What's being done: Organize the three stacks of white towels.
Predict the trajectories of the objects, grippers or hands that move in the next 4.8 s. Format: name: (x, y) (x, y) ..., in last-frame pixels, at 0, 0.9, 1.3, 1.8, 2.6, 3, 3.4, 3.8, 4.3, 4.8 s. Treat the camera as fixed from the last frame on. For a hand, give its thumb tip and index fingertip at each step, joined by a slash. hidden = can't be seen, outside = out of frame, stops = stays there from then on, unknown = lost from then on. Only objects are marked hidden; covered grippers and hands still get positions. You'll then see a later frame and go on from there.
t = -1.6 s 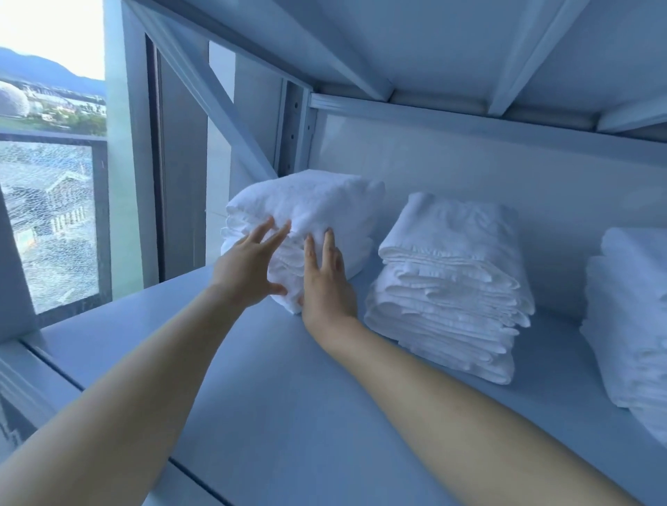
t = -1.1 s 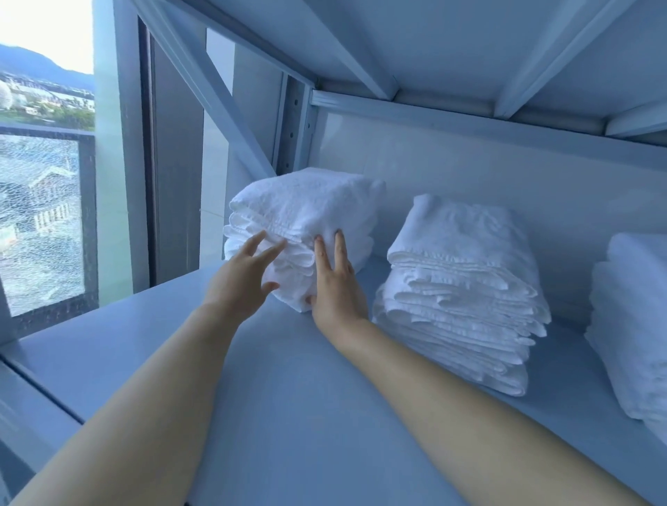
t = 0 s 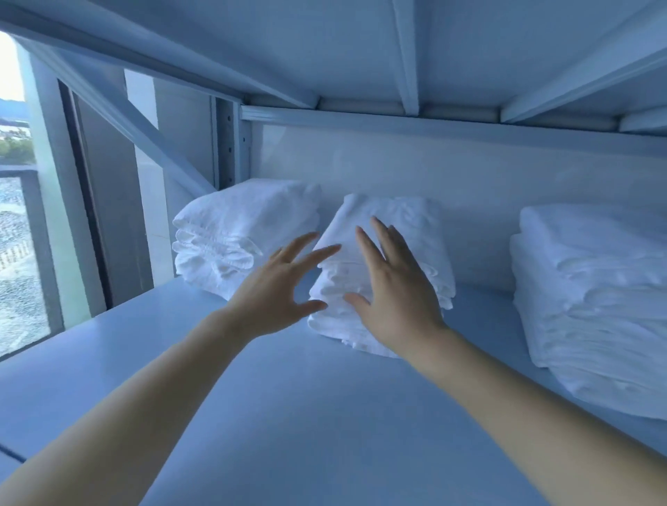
stack of folded white towels: (384, 266) (344, 255) (333, 252) (332, 248) (321, 246) stops
tall stack of folded white towels: (594, 303) (594, 303) (594, 303) (594, 303) (594, 303) (580, 300) (581, 301) (578, 301) stops
left hand: (326, 304)/(338, 240) (286, 294)/(317, 242) (259, 292)/(280, 244) (289, 294)/(289, 237) (585, 345)/(620, 284) (584, 383)/(622, 330) (579, 373)/(628, 328) (577, 381)/(602, 337) (564, 369)/(598, 344) (557, 376)/(600, 347)
right hand: (345, 289)/(357, 223) (351, 315)/(355, 237) (350, 309)/(358, 237) (358, 310)/(360, 246) (627, 360)/(650, 289) outside outside outside outside outside

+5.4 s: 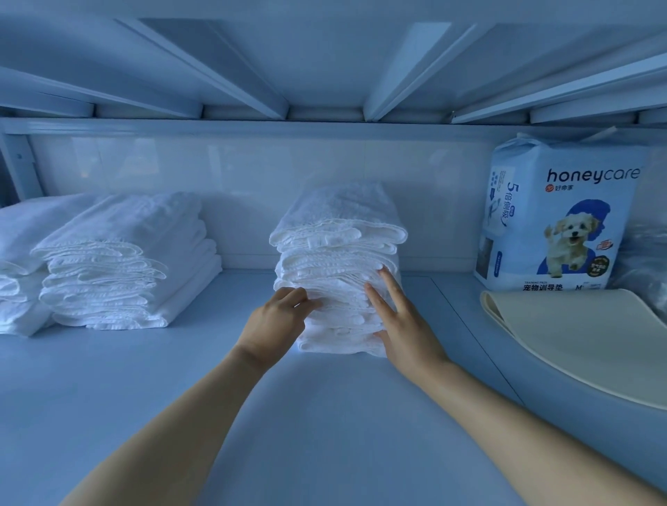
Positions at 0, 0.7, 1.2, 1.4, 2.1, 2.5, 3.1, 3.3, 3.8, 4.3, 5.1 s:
tall stack of folded white towels: (339, 268) (280, 266) (273, 262) (267, 258) (270, 259) (253, 267) (223, 267) (224, 261) (218, 260) stops
left hand: (287, 329)/(313, 311) (260, 339)/(268, 294) (231, 326)/(256, 292) (231, 321)/(243, 298) (233, 318)/(240, 315) (205, 331)/(214, 328) (173, 335)/(183, 328) (170, 331)/(181, 321) (191, 335)/(209, 305) (205, 336)/(212, 303) (207, 345)/(218, 313)
right hand: (382, 330)/(366, 282) (319, 341)/(306, 285) (313, 325)/(293, 281) (306, 318)/(287, 277) (306, 321)/(290, 277) (291, 334)/(271, 289) (262, 331)/(239, 287) (264, 322)/(241, 280) (230, 332)/(227, 294) (228, 330)/(229, 294) (225, 338)/(232, 307)

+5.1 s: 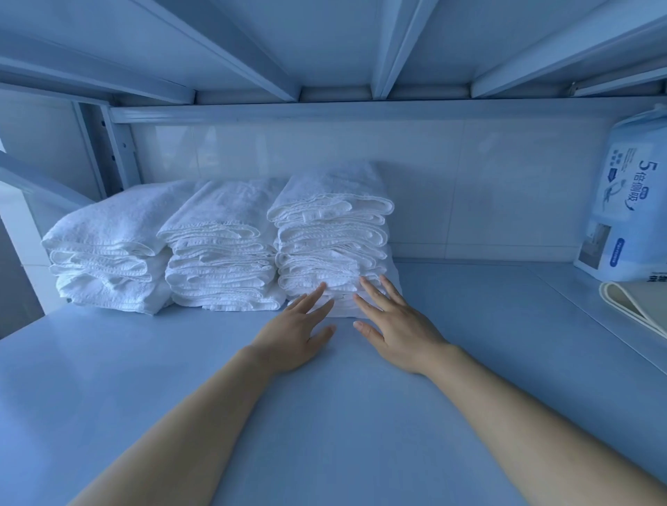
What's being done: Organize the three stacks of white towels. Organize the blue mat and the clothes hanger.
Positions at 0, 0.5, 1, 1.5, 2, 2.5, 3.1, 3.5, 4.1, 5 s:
left hand: (333, 327)/(336, 296) (335, 321)/(335, 290) (338, 290)/(341, 270) (557, 341)/(557, 316) outside unknown
right hand: (355, 320)/(352, 290) (358, 319)/(356, 287) (389, 291)/(388, 263) (617, 339)/(596, 312) outside unknown

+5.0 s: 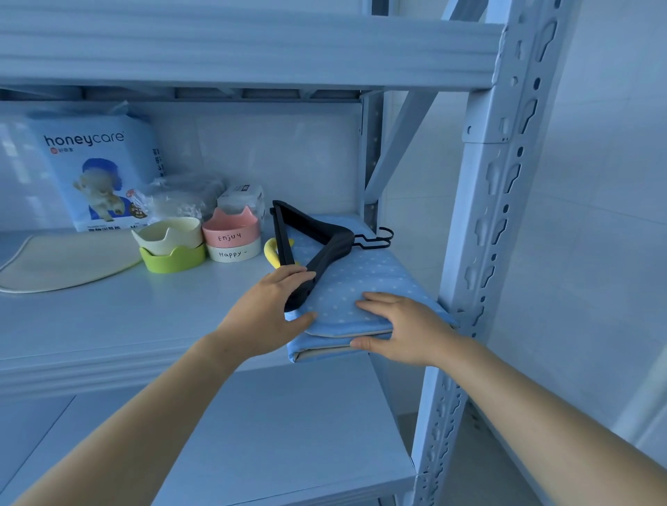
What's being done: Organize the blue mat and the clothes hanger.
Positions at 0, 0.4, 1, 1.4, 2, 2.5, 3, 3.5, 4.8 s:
folded blue dotted mat: (356, 287) (351, 277) (343, 259) (333, 251) (321, 245) (321, 245) (321, 245) (321, 245) (315, 245)
black clothes hangers: (313, 245) (309, 241) (304, 228) (298, 219) (291, 218) (290, 219) (287, 217) (284, 215) (277, 216)
left hand: (315, 311)/(315, 270) (324, 337)/(320, 294) (311, 304)/(312, 272) (298, 256)/(297, 227) (281, 248)/(286, 233) (272, 253)/(276, 231) (274, 259)/(276, 231) (271, 255)/(276, 229) (295, 276)/(301, 265)
right hand: (350, 343)/(354, 298) (341, 333)/(345, 293) (326, 303)/(332, 272) (320, 287)/(325, 260) (300, 261)/(308, 244) (284, 251)/(286, 227) (279, 253)/(277, 229) (279, 253)/(281, 223) (317, 280)/(313, 260)

